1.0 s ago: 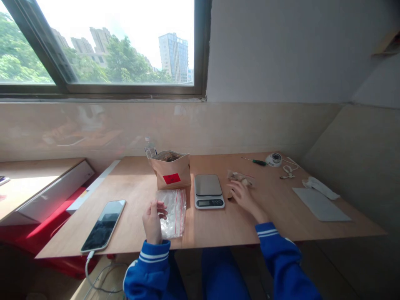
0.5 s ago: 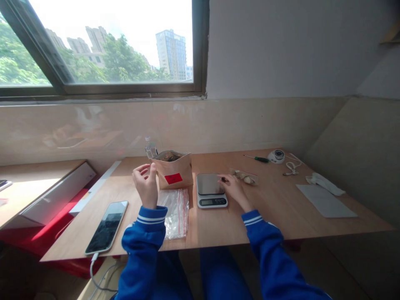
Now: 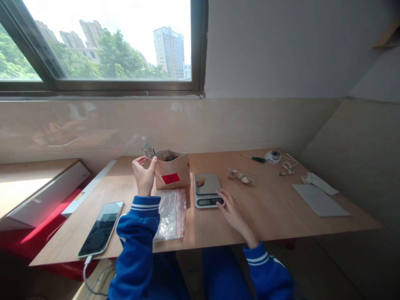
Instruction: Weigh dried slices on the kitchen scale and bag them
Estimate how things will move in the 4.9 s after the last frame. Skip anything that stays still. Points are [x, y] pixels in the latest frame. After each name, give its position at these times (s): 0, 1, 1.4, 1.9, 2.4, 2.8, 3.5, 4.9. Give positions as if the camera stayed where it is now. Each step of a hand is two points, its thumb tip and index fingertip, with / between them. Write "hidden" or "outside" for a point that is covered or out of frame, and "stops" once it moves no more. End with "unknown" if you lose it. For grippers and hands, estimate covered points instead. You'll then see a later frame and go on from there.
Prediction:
kraft paper pouch with red label: [171, 171] [176, 183] [176, 184] [176, 184] [175, 180] [174, 178] [176, 179] [178, 185]
handful of brown dried slices: hidden hidden hidden hidden [205, 175] [212, 184] stops
left hand: [155, 158]/[145, 158] [164, 195]/[163, 194] [165, 194]/[164, 193] [164, 190]/[163, 188] [163, 178]/[163, 175] [163, 174]/[163, 172] [164, 175]/[164, 174] [169, 191]/[169, 189]
right hand: [218, 202]/[216, 191] [175, 195]/[171, 191] [176, 193]/[173, 187] [180, 196]/[169, 188] [209, 181]/[210, 170] [217, 186]/[215, 176] [216, 185]/[212, 176] [182, 193]/[179, 192]

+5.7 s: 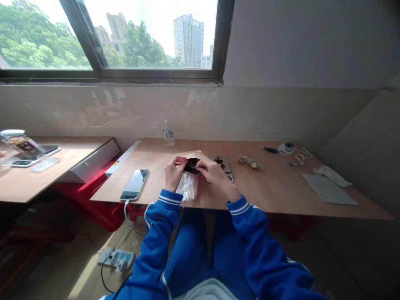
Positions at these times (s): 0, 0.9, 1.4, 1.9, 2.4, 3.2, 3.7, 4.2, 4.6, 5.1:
kraft paper pouch with red label: [194, 160] [190, 158] [195, 158] [192, 160] [193, 159] [191, 159] [187, 145] stops
pale cream dried slice: hidden hidden hidden hidden hidden [230, 169] [223, 164] stops
clear zip bag with red seal: [189, 187] [189, 187] [189, 187] [189, 187] [189, 187] [189, 187] [189, 187] [189, 187] [189, 187] [184, 179]
left hand: [187, 161]/[186, 160] [181, 153]/[181, 152] [186, 156]/[185, 157] [185, 162]/[184, 162] [186, 162]/[186, 161] [181, 156]/[179, 155] [181, 151]/[171, 144] [192, 180]/[194, 178] [192, 179]/[194, 178] [189, 187]/[190, 179]
right hand: [198, 167]/[195, 168] [216, 169]/[213, 169] [197, 169]/[188, 168] [196, 168]/[192, 168] unknown

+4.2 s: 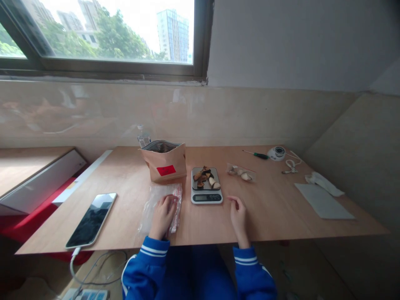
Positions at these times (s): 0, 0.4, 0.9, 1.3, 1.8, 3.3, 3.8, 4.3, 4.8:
kraft paper pouch with red label: [166, 162] [166, 162] [166, 162] [166, 162] [166, 162] [172, 182] [173, 182] [172, 177] [166, 162]
clear zip bag with red seal: [162, 208] [162, 208] [162, 208] [163, 210] [165, 213] [164, 223] stops
thin tan dried slice: hidden hidden hidden hidden hidden hidden hidden [177, 196] [215, 189]
left hand: [174, 203]/[177, 200] [174, 203]/[177, 200] [170, 214]/[172, 202] [171, 213]/[173, 215] [179, 214]/[179, 210] [162, 196]/[164, 192] [159, 189]/[160, 186] [157, 177]/[157, 174] [141, 163]/[131, 162]
right hand: [233, 201]/[228, 199] [232, 202]/[225, 201] [229, 202]/[224, 200] [182, 220]/[172, 219] [184, 214]/[179, 215] [173, 194]/[167, 197] [173, 201]/[174, 198] [176, 198]/[170, 194] [215, 190]/[213, 185]

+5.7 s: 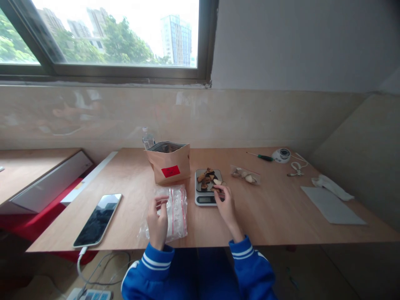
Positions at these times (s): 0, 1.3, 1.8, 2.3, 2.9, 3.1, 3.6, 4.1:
kraft paper pouch with red label: [170, 163] [174, 182] hidden hidden [171, 168] [171, 160] stops
thin tan dried slice: [217, 191] [220, 208] stops
small narrow dried slice: hidden hidden hidden hidden [152, 152] [147, 139] [212, 178] [209, 180]
right hand: [217, 191]/[214, 187] [224, 202]/[222, 200] [228, 202]/[228, 199] stops

